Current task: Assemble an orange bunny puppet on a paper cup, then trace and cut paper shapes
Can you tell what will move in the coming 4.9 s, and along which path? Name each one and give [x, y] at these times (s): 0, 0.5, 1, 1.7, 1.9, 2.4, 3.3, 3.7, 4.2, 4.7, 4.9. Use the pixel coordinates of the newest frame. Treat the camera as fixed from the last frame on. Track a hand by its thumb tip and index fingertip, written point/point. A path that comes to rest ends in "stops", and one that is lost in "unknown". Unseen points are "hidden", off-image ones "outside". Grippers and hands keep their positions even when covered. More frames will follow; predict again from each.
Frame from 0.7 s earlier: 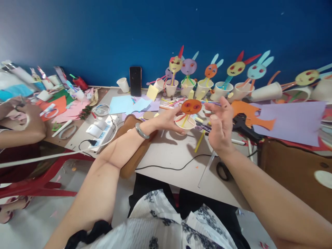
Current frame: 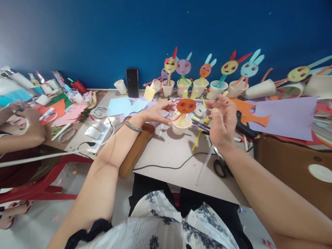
left hand: [171, 126]/[177, 107] [165, 127]/[168, 119] [167, 126]/[162, 123] [169, 125]/[163, 123] [169, 125]/[162, 123] [169, 125]/[163, 123] [171, 129]/[174, 120] [171, 110]/[167, 110] [160, 108]/[159, 102] stops
right hand: [211, 108]/[214, 96] [202, 112]/[212, 98] [178, 128]/[188, 106] [179, 128]/[187, 111] [180, 128]/[187, 110] [179, 129]/[186, 110] [179, 128]/[185, 113] [179, 128]/[188, 115] [180, 128]/[186, 125] [181, 127]/[186, 128] [181, 127]/[186, 128]

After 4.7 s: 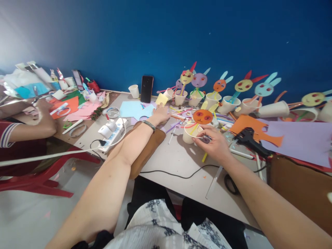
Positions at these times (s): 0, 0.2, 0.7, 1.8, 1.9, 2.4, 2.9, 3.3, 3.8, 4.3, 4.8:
orange bunny puppet on paper cup: [196, 127] [195, 127] [201, 124] [164, 85] [163, 78] [164, 69] [161, 83] [158, 92] stops
yellow paper pad: [162, 100] [162, 100] hidden hidden hidden hidden hidden [173, 125] stops
left hand: [171, 114]/[170, 109] [171, 114]/[170, 110] [164, 104]/[165, 107] [175, 128]/[181, 124] [175, 128]/[181, 123] [174, 128]/[179, 125] [177, 132]/[179, 126] [175, 131]/[176, 128] [175, 132]/[176, 126] [175, 130]/[175, 126] [183, 115]/[183, 110]
right hand: [193, 137]/[198, 138] [193, 137]/[198, 139] [197, 135]/[201, 136] [165, 95]/[169, 95] [163, 90]/[167, 89] [162, 80]/[163, 80] [161, 92]/[164, 91] [160, 100]/[161, 100] [163, 98]/[162, 100] [166, 98]/[164, 98] [191, 112]/[188, 105]

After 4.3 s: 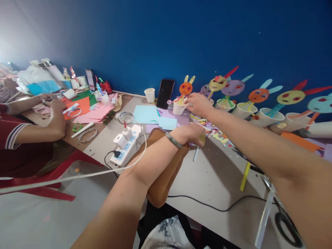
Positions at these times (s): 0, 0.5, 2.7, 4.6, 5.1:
left hand: [200, 144]/[199, 139] [212, 128]/[210, 121] [285, 179]/[288, 182] [287, 245]/[274, 215] [290, 245]/[279, 230]
right hand: [187, 106]/[183, 105] [221, 125]/[216, 115] [235, 140]/[221, 130] unknown

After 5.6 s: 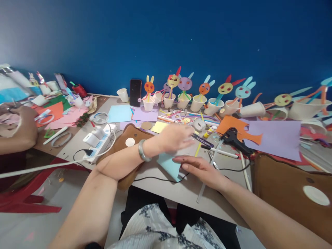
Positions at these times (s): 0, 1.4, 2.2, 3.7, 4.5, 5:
light blue paper with cutout: [170, 165] [172, 162] [185, 136] [175, 149] stops
left hand: [193, 141]/[186, 137] [148, 101]/[151, 102] [157, 140]/[153, 139] [171, 164]/[170, 165] [179, 168]/[176, 161] [180, 169]/[177, 161]
right hand: [179, 165]/[170, 162] [181, 166]/[175, 159] [188, 158]/[181, 147] [183, 166]/[179, 171] [188, 161]/[183, 163] [191, 158]/[183, 159]

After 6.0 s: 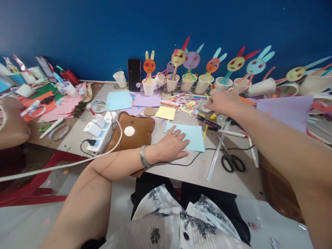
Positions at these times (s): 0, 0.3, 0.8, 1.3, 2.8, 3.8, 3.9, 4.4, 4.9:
light blue paper with cutout: [186, 137] [187, 137] [189, 139] [189, 139] [188, 129] [181, 136] [182, 134] [187, 124] [184, 133]
clear tape roll: [205, 106] [200, 108] [190, 130] [188, 133] [199, 122] [206, 113] [205, 114] [202, 119] [204, 119]
left hand: [188, 153]/[186, 142] [188, 153]/[184, 142] [186, 154]/[188, 141] [186, 156]/[185, 143] [179, 124]/[177, 126] [174, 127]/[175, 129] [173, 124]/[176, 126] [182, 127]/[186, 127] [182, 145]/[182, 143]
right hand: [205, 104]/[214, 106] [204, 106]/[206, 106] [188, 127]/[193, 126] [190, 136]/[189, 129] [196, 117]/[195, 124] [209, 106]/[200, 114] [208, 107]/[198, 117] [202, 112]/[195, 119] [199, 126]/[207, 114]

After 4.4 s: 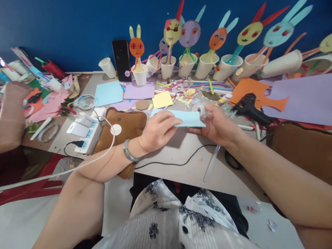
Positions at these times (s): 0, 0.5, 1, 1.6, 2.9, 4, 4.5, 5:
light blue paper with cutout: [182, 118] [180, 128] [178, 122] stops
clear tape roll: [200, 111] [202, 112] [188, 132] [190, 132] stops
left hand: [175, 123]/[180, 122] [178, 142]/[178, 139] [176, 137]/[174, 138] [170, 133]/[173, 135] [169, 133]/[174, 134] [170, 133]/[174, 134] [168, 134]/[175, 134] [167, 135]/[175, 134]
right hand: [201, 102]/[193, 111] [196, 121]/[206, 106] [189, 138]/[187, 126] [192, 140]/[184, 128] [195, 139]/[188, 129] [194, 140]/[188, 130] [204, 130]/[187, 123] [196, 136]/[188, 126]

